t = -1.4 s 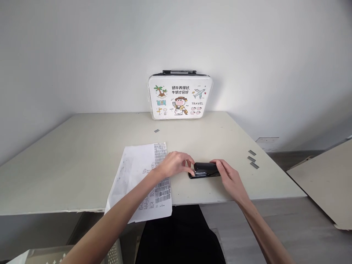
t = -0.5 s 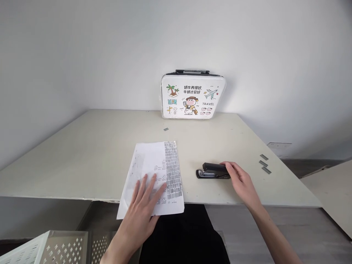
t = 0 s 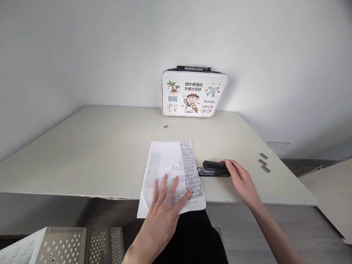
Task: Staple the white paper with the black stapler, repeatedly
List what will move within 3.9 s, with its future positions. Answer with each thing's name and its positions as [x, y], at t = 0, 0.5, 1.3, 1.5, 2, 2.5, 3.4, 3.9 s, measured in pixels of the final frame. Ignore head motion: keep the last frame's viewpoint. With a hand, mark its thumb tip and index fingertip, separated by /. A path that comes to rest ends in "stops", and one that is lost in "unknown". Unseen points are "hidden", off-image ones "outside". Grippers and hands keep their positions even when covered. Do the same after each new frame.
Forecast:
white printed paper: [172, 177] [180, 176] [188, 175] [189, 175] [189, 175] [189, 175] [186, 175] [177, 175]
left hand: [168, 206]/[193, 191] [176, 206]/[201, 191] [189, 205]/[210, 191] [191, 205]/[211, 191] [190, 205]/[210, 191] [192, 205]/[210, 191] [189, 206]/[207, 191] [182, 208]/[197, 190]
right hand: [227, 162]/[220, 162] [226, 160]/[221, 161] [200, 150]/[196, 158] [199, 151]/[196, 158] [197, 153]/[196, 160] [197, 154]/[195, 161] [203, 153]/[195, 151] [222, 173]/[224, 167]

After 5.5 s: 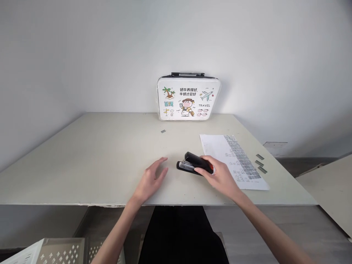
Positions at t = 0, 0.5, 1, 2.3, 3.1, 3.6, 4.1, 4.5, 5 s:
black stapler: [196, 164] [177, 170] [178, 170] [178, 178] [180, 171] [175, 162] [157, 137] [156, 134] [156, 134]
long grey staple strip: hidden hidden hidden hidden [140, 182] [142, 180] [145, 179] [147, 174] [204, 161]
left hand: [166, 168]/[169, 159] [158, 166]/[161, 160] [146, 161]/[149, 158] [152, 168]/[159, 163] [147, 170]/[149, 164] [160, 173]/[160, 161] [146, 170]/[150, 165] [143, 166]/[152, 160] [163, 164]/[169, 165]
right hand: [196, 167]/[197, 162] [186, 166]/[181, 164] [193, 163]/[187, 162] [186, 182]/[178, 186] [197, 174]/[182, 174] [181, 166]/[179, 160] [158, 140]/[160, 136] [153, 154]/[151, 149] [208, 164]/[207, 162]

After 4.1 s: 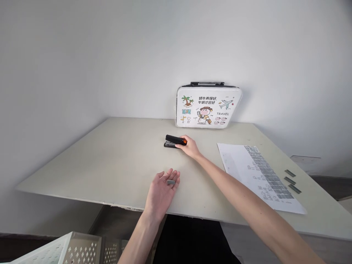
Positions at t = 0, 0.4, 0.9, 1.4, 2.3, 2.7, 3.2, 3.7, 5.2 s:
white printed paper: [257, 175] [257, 175] [257, 175] [257, 175] [257, 175] [257, 175] [257, 175] [257, 175] [213, 188]
long grey staple strip: [171, 182] [172, 177] [229, 169] [302, 182] stops
left hand: [167, 173]/[170, 169] [164, 169]/[172, 164] [185, 169]/[191, 170] [180, 173]/[181, 174] stops
right hand: [176, 145]/[178, 140] [175, 159]/[173, 153] [232, 173]/[231, 171] [307, 184]/[308, 185] [210, 187]/[208, 195] [210, 187]/[208, 195] [210, 187]/[208, 195] [211, 187]/[208, 196] [218, 199]/[217, 177]

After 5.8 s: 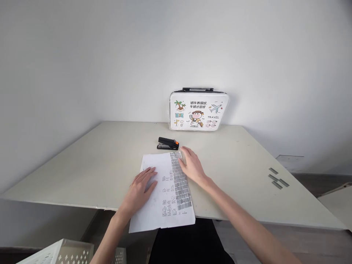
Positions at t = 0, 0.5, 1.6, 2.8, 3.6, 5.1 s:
black stapler: [168, 144] [171, 145] [229, 181] stops
white printed paper: [163, 190] [163, 190] [165, 179] [172, 176] stops
short grey staple strip: hidden hidden [176, 138] [176, 138] [178, 137] [210, 172]
left hand: [155, 181]/[158, 173] [155, 182]/[158, 175] [161, 172]/[164, 166] [191, 154]/[189, 155] [177, 140]/[180, 137] [211, 171]/[208, 172]
right hand: [181, 158]/[178, 148] [176, 147]/[174, 142] [244, 177]/[234, 172] [242, 174]/[233, 172] stops

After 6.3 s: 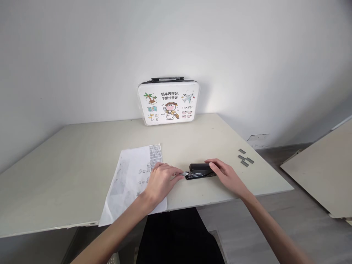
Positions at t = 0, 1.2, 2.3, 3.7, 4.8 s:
white printed paper: [136, 183] [136, 183] [138, 183] [172, 189] [177, 189]
left hand: [184, 174]/[184, 175] [189, 178]/[187, 176] [149, 221]/[145, 189] [163, 223]/[189, 208] [172, 222]/[194, 209]
right hand: [211, 163]/[205, 163] [207, 172]/[203, 166] [206, 174]/[203, 170] [202, 161]/[197, 160] [185, 159]/[185, 165]

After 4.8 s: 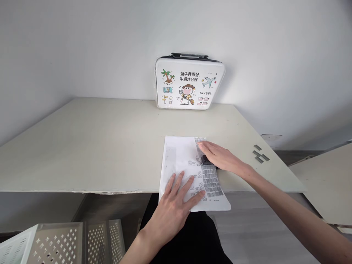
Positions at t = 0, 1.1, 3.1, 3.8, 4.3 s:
black stapler: [210, 160] [216, 160] [211, 144] [181, 152] [181, 153]
white printed paper: [191, 172] [191, 173] [233, 148] [230, 152] [230, 152]
left hand: [180, 201]/[205, 192] [181, 203]/[205, 193] [246, 178]/[248, 169] [158, 155]/[161, 163] [148, 153]/[153, 157]
right hand: [200, 144]/[197, 151] [201, 150]/[196, 143] [214, 147]/[213, 143] [180, 153]/[179, 149] [197, 145]/[190, 145]

